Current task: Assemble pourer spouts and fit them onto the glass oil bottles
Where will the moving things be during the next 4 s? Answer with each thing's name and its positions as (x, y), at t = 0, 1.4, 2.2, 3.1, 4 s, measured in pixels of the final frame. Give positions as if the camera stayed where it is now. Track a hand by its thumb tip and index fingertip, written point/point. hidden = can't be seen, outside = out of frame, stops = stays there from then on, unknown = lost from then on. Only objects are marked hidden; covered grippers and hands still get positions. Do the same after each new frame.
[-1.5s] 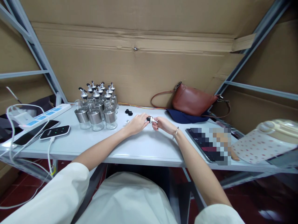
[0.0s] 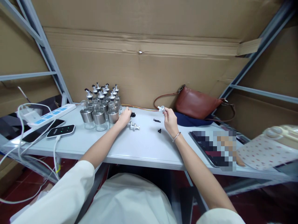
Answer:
silver and white pourer spout: (162, 110) (131, 119) stops
glass oil bottle with steel sleeve: hidden (107, 108) (111, 93) hidden hidden
glass oil bottle with steel sleeve: (113, 116) (113, 116) (113, 116) (113, 116) (120, 123)
right hand: (164, 111)/(161, 110) (140, 123)/(140, 123) (148, 112)/(148, 114) (147, 113)/(147, 116) (144, 115)/(147, 119)

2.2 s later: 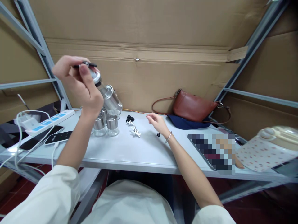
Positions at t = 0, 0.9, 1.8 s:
glass oil bottle with steel sleeve: (112, 123) (112, 123) (119, 128)
left hand: (82, 65)/(81, 63) (110, 103)/(111, 101) (116, 110)/(114, 111)

